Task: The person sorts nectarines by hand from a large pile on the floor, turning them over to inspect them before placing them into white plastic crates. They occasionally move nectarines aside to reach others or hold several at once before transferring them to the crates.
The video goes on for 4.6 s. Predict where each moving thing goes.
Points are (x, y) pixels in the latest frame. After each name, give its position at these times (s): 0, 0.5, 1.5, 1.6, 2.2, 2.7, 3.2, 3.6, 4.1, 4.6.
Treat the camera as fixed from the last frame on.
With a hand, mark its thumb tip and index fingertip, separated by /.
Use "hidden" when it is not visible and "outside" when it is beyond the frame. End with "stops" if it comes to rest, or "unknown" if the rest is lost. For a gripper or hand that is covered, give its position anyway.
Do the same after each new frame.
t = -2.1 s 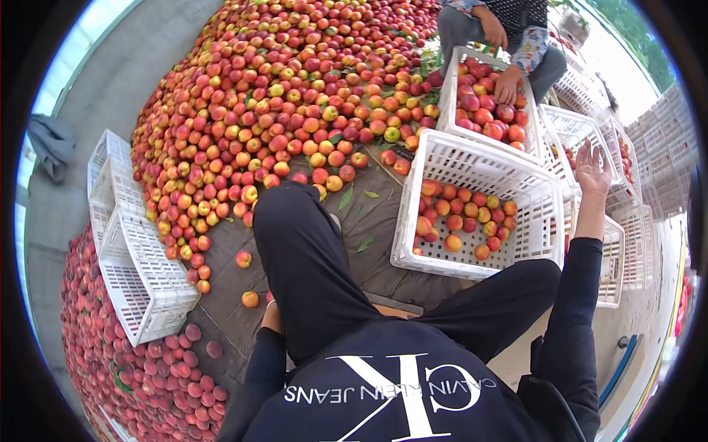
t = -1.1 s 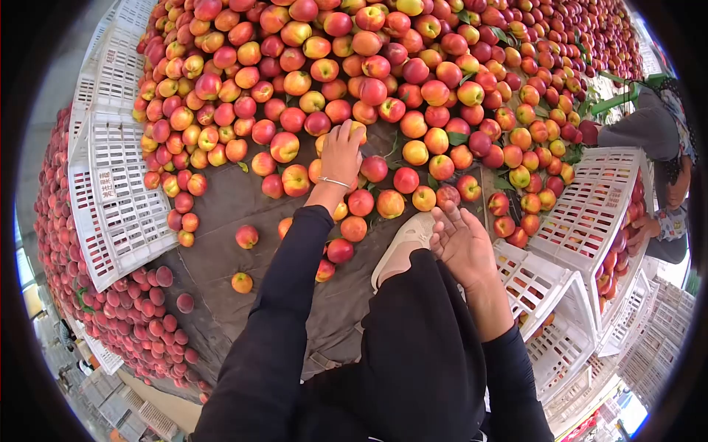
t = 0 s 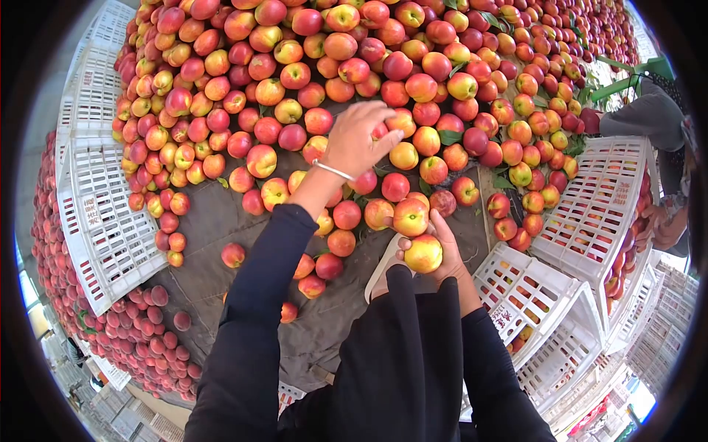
yellow nectarine with red blush: (423, 254) (421, 252) (454, 241) (464, 243) (554, 375) hidden hidden hidden hidden hidden
red-orange nectarine: (410, 218) (420, 213) (463, 195) (474, 194) (581, 349) hidden hidden hidden hidden hidden
bunch of three nectarines: hidden hidden hidden hidden (325, 89) (351, 222) outside outside (593, 388) (623, 360)
left hand: (399, 137)/(392, 111) (371, 115)/(367, 102) (358, 86)/(354, 73) (360, 86)/(356, 72) (339, 115)/(335, 94) (319, 206)/(351, 193) outside outside (510, 373)/(534, 364) (511, 374)/(531, 368)
right hand: (437, 207)/(404, 208) (446, 207)/(409, 207) (492, 195)/(453, 175) (504, 197)/(465, 173) (585, 353)/(579, 328) (557, 351)/(545, 331) (582, 432)/(570, 415) outside (587, 403)/(602, 381) (619, 377)/(625, 356)

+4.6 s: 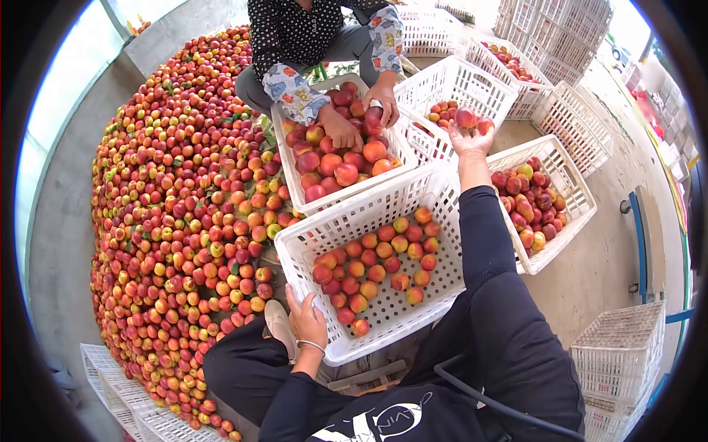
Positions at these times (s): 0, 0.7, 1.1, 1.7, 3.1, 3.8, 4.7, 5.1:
red-orange nectarine: hidden hidden hidden (213, 375) (239, 334) (331, 318) hidden hidden
large red nectarine: hidden hidden hidden (215, 362) (263, 318) (289, 310) hidden hidden
crimson and yellow nectarine: hidden hidden hidden hidden (208, 335) (235, 332) (250, 317) (240, 317)
red-orange nectarine: hidden hidden hidden hidden hidden hidden (212, 312) (232, 303)
left hand: (315, 310)/(313, 294) (295, 321)/(282, 307) (221, 384)/(216, 379) (216, 371)/(207, 372) (212, 337)/(202, 329) (236, 331)/(234, 326) (205, 308)/(211, 303) (228, 284)/(223, 278)
right hand: (493, 124)/(473, 118) (388, 244)/(373, 247) (323, 282)/(306, 286) (220, 315)/(217, 324) (228, 311)/(223, 325) (312, 277)/(322, 280) (236, 292)/(239, 304) (233, 286)/(224, 305)

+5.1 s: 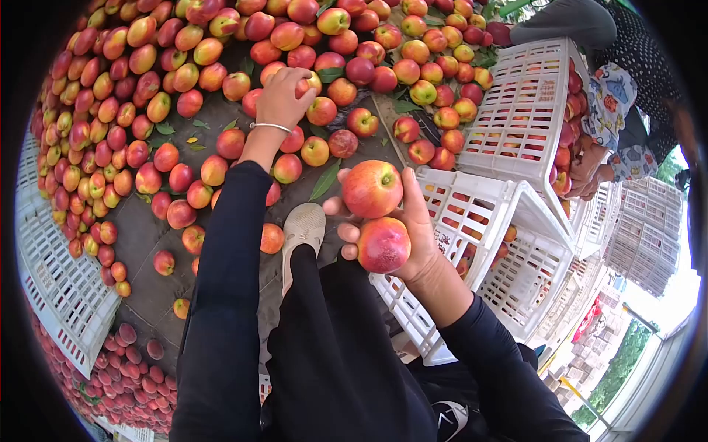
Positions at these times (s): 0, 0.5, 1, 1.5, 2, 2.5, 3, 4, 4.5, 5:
crimson and yellow nectarine: (384, 244) (428, 284) (501, 344) (516, 384) (529, 396) hidden hidden hidden hidden hidden
red-orange nectarine: (372, 189) (451, 227) (527, 327) hidden hidden hidden hidden hidden hidden hidden
red and yellow nectarine: (305, 85) (398, 246) (510, 326) hidden hidden hidden hidden hidden hidden hidden
red and yellow nectarine: hidden hidden hidden hidden hidden hidden hidden (270, 158) (238, 128) hidden
small red nectarine: hidden hidden hidden hidden hidden hidden hidden hidden (271, 195) (300, 195)
left hand: (309, 90)/(309, 72) (366, 247)/(410, 193) (237, 312)/(254, 271) outside outside/(471, 441) outside (290, 428)/(293, 420) (241, 170)/(241, 140) (259, 189)/(259, 165) (205, 202)/(193, 173)
right hand: (410, 166)/(343, 170) (490, 213)/(431, 201) (538, 334)/(523, 317) (540, 371)/(539, 375) (534, 397)/(540, 391) (558, 365)/(566, 354) (521, 355)/(516, 359) (294, 122)/(269, 141) (268, 145)/(264, 156) (294, 171)/(291, 166)

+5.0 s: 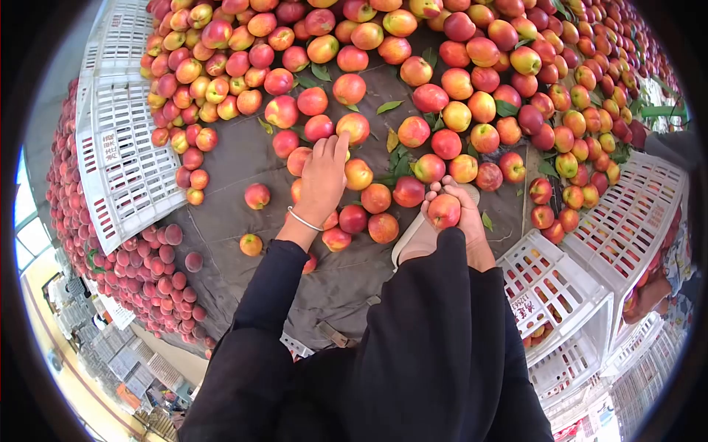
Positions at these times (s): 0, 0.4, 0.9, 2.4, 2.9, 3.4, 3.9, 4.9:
small red nectarine: (444, 210) (424, 226) (443, 222) (443, 224) (428, 231) (447, 221) (424, 220) (403, 231)
orange-yellow nectarine: (352, 128) (383, 171) (432, 183) (434, 185) (418, 192) (444, 179) (417, 175) (404, 111)
left hand: (342, 166)/(346, 134) (381, 166)/(386, 145) (307, 91)/(289, 77) (253, 82)/(235, 75) (281, 158)/(267, 138) (297, 64)/(280, 53) (262, 134)/(255, 117) (305, 188)/(312, 163)
right hand: (449, 186)/(447, 180) (433, 177)/(400, 179) (463, 172)/(419, 174) (465, 171)/(418, 168) (447, 178)/(407, 176) (475, 167)/(429, 164) (442, 176)/(409, 175) (411, 183)/(378, 184)

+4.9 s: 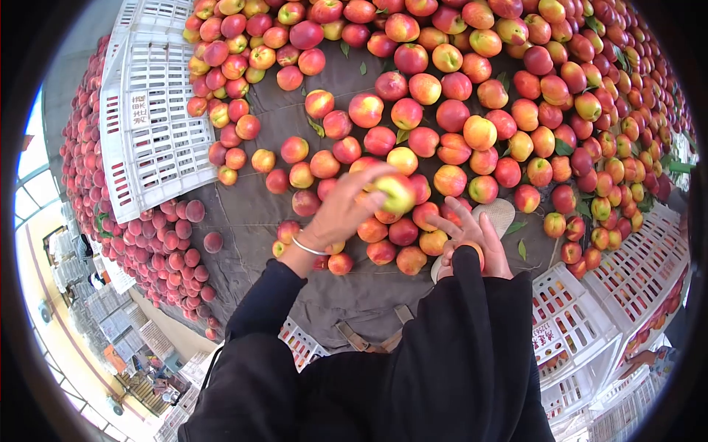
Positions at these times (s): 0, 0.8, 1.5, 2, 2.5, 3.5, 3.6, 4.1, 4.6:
small red nectarine: (469, 255) (535, 314) outside outside (575, 436) hidden hidden hidden hidden
yellow nectarine: (393, 194) (560, 278) outside outside outside hidden hidden hidden hidden
large yellow and red nectarine: hidden hidden hidden outside (583, 434) hidden hidden hidden hidden
left hand: (385, 198)/(390, 171) (314, 177)/(304, 163) unknown
right hand: (487, 211)/(450, 204) (580, 287)/(559, 260) outside outside outside/(583, 438) unknown

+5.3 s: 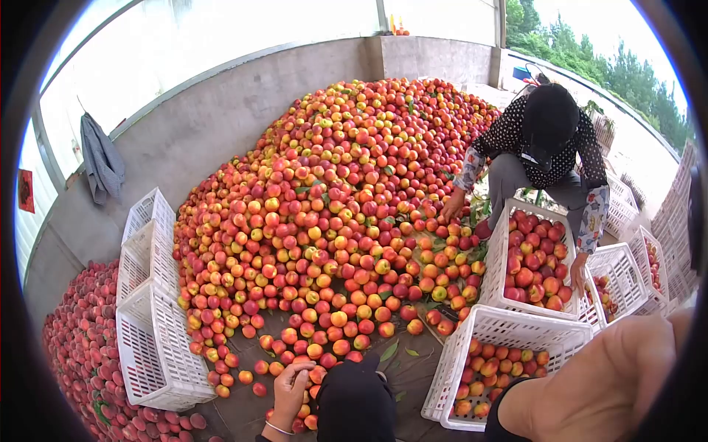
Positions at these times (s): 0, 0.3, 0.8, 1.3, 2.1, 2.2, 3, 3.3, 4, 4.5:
yellow-green and red nectarine: hidden hidden hidden (325, 272) (451, 348) (499, 361) hidden hidden hidden hidden
yellow-green and red nectarine: hidden hidden hidden hidden hidden hidden hidden hidden (318, 333) (358, 359)
left hand: (305, 372)/(312, 367) (323, 359)/(328, 356) (336, 267)/(334, 257) (336, 279)/(333, 272) (375, 365)/(388, 356) (376, 369)/(388, 366) (344, 412)/(367, 405) (352, 390)/(361, 376) (324, 336)/(316, 326) (323, 347)/(319, 341)

